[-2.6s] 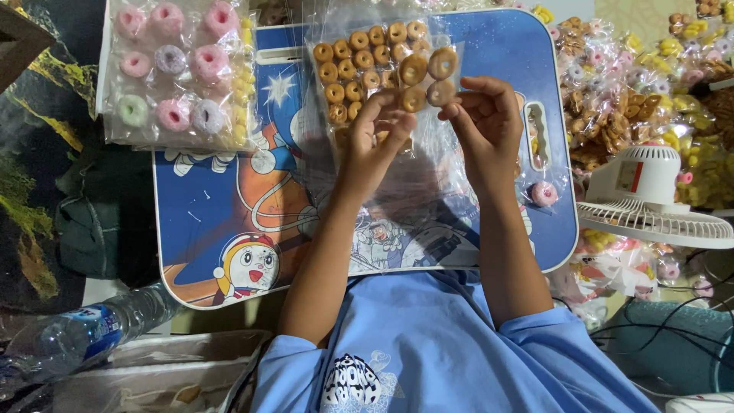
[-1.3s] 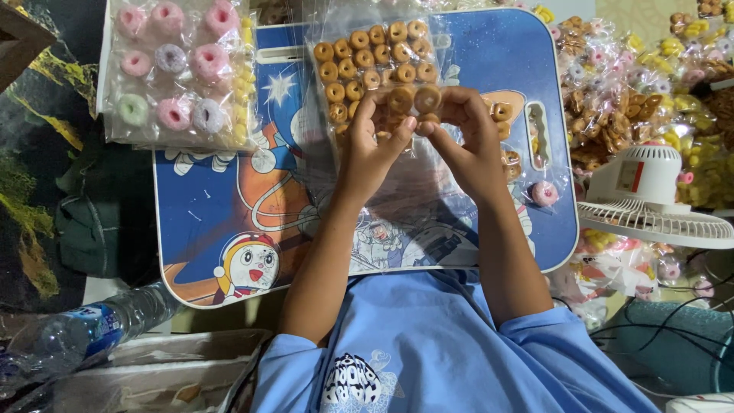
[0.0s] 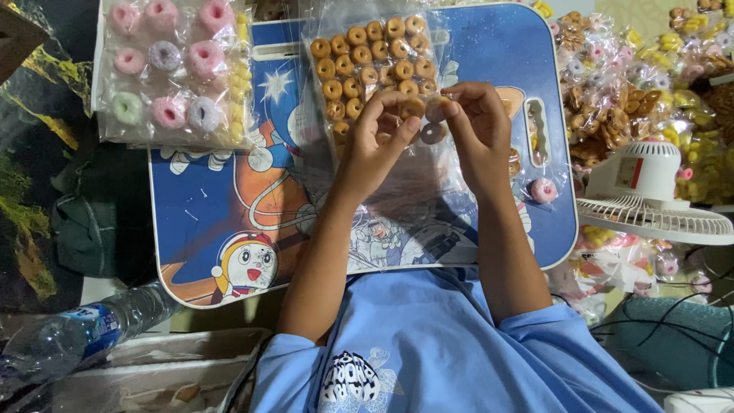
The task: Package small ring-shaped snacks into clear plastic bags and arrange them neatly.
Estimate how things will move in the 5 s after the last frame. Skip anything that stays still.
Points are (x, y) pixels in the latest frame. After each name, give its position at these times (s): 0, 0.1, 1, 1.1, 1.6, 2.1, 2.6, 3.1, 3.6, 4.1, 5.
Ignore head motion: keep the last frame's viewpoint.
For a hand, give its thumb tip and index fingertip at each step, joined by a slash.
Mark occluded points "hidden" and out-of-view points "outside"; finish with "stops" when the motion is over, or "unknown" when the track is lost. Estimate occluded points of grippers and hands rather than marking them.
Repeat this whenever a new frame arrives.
small clear packet of four brown rings: (423, 118) (424, 108) (408, 91) (421, 98) (420, 112) (416, 115) (417, 106) (432, 98) (417, 95) (414, 104) (422, 96)
left hand: (419, 120)/(416, 106) (418, 121)/(410, 103) (403, 116)/(389, 90) (414, 124)/(401, 95) (414, 122)/(409, 107) (413, 127)/(402, 98) (413, 120)/(396, 91) (413, 120)/(406, 95) (406, 114)/(394, 91) (414, 120)/(398, 92) (413, 115)/(400, 94)
right hand: (444, 101)/(444, 93) (450, 99)/(452, 89) (447, 103)/(459, 79) (439, 107)/(458, 80) (432, 115)/(449, 81) (422, 123)/(436, 92) (436, 107)/(440, 94) (434, 117)/(439, 119) (439, 108)/(463, 65) (439, 109)/(464, 67) (432, 113)/(467, 66)

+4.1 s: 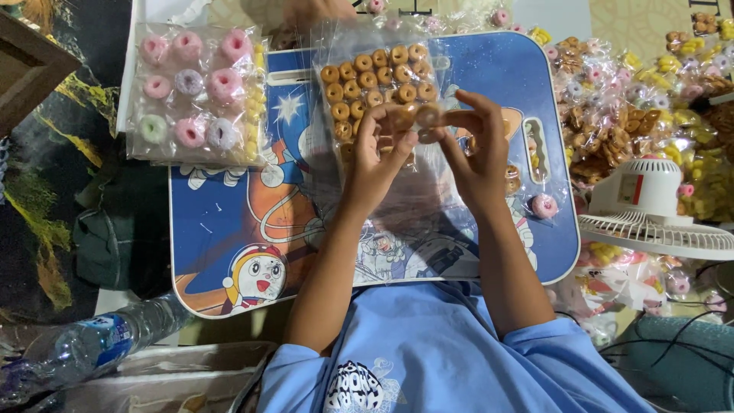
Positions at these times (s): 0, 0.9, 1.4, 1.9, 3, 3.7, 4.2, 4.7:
small clear packet of four brown rings: (415, 123) (423, 115) (421, 108) (418, 109) (417, 132) (405, 125) (503, 85) (505, 88)
left hand: (416, 138)/(401, 112) (414, 133)/(402, 114) (417, 134)/(401, 113) (406, 128)/(398, 117) (403, 129)/(403, 117) (376, 117)/(381, 116) (351, 122)/(320, 79) (398, 132)/(384, 86)
right hand: (439, 127)/(461, 89) (432, 131)/(463, 89) (430, 131)/(453, 93) (429, 130)/(448, 96) (436, 129)/(447, 96) (418, 138)/(434, 106) (514, 110)/(526, 98) (519, 111)/(530, 97)

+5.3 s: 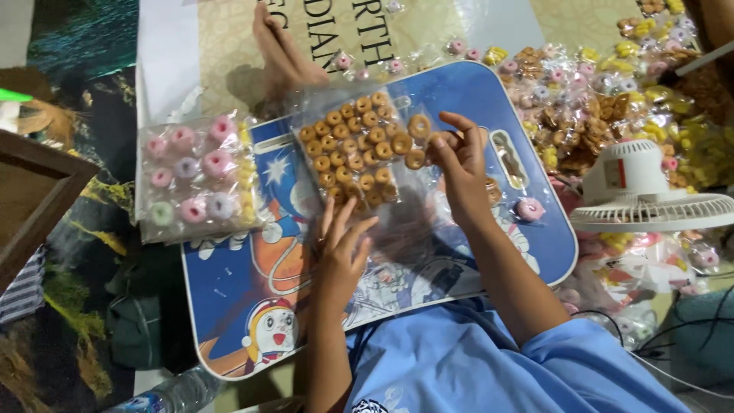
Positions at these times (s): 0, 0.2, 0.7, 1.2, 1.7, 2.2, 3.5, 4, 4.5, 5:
small clear packet of four brown rings: (422, 141) (421, 140) (418, 143) (417, 143) (423, 205) (395, 247) (372, 183) (368, 186) stops
left hand: (368, 241)/(377, 221) (366, 237)/(373, 229) (362, 236)/(366, 234) (361, 235)/(367, 234) (362, 230)/(364, 232) (364, 230)/(362, 230) (362, 231)/(359, 229) (360, 230)/(357, 230) (362, 230)/(358, 230) (370, 234)/(363, 232)
right hand: (440, 139)/(447, 115) (438, 137)/(443, 113) (435, 138)/(439, 117) (437, 139)/(437, 119) (437, 196)/(422, 184) (422, 260)/(406, 231) (393, 228)/(404, 182) (378, 259)/(383, 205) (368, 237)/(368, 190) (372, 238)/(365, 193)

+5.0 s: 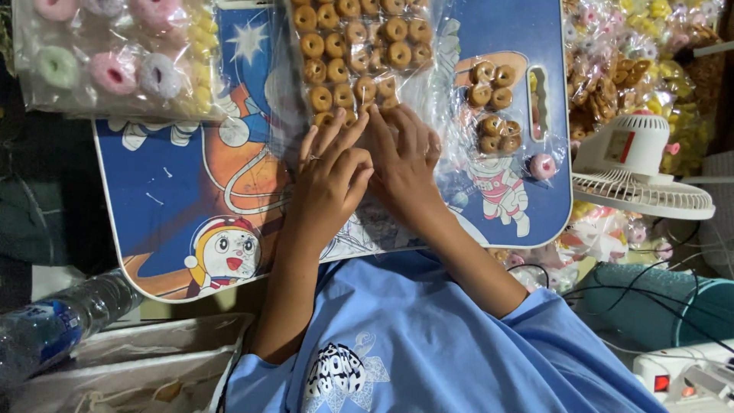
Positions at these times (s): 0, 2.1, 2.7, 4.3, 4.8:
small clear packet of four brown rings: (377, 98) (408, 110) stops
right hand: (365, 169)/(372, 111) (435, 193)/(411, 155) (437, 182)/(414, 149) (477, 207)/(444, 169) (506, 101)/(546, 42)

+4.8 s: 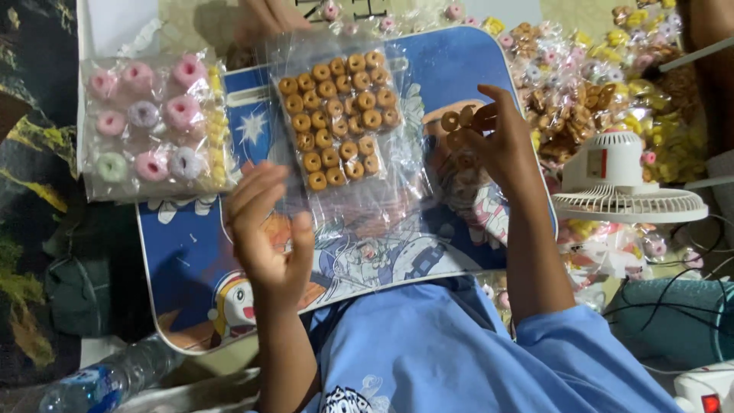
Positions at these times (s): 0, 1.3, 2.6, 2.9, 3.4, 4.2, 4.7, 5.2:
small clear packet of four brown rings: (461, 126) (371, 142) (374, 143) (371, 144) (373, 153) (373, 139) (363, 131) (357, 126)
left hand: (305, 216)/(281, 187) (362, 145)/(357, 134) (379, 147)/(374, 132) (358, 149)/(352, 137) (360, 149)/(356, 142) (367, 153)/(358, 135) (362, 149)/(355, 129) (359, 148)/(347, 129)
right hand: (461, 137)/(480, 88) (398, 131)/(411, 105) (390, 133)/(388, 124) (389, 136)/(393, 130) (398, 132)/(397, 132) (394, 136)/(397, 124) stops

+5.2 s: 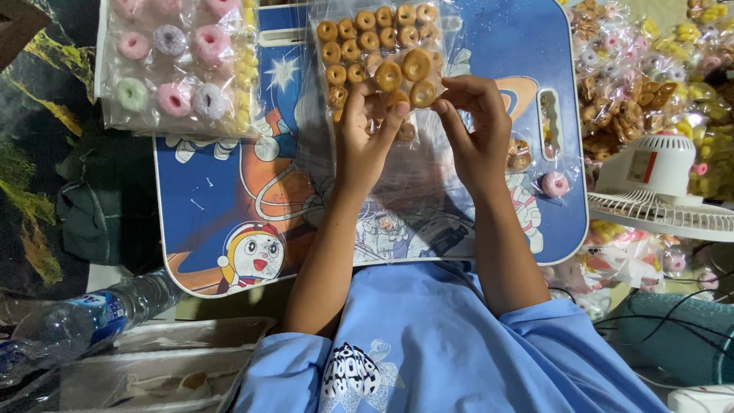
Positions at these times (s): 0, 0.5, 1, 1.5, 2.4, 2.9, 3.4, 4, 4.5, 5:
small clear packet of four brown rings: (406, 83) (407, 81) (401, 87) (408, 91) (410, 106) (410, 112) (417, 95) (413, 93) (419, 99) (421, 102)
left hand: (404, 108)/(392, 84) (399, 106)/(389, 80) (412, 117)/(391, 82) (416, 118)/(399, 88) (407, 111)/(397, 89) (415, 110)/(409, 93) (408, 113)/(401, 98) (413, 107)/(405, 102) (403, 102)/(398, 95) (406, 116)/(402, 89)
right hand: (438, 101)/(447, 83) (428, 108)/(443, 82) (423, 112)/(437, 82) (419, 113)/(436, 78) (426, 113)/(434, 92) (429, 107)/(435, 79) (452, 92)/(453, 89) (442, 98)/(441, 94) (438, 98)/(440, 93) (443, 99)/(455, 79)

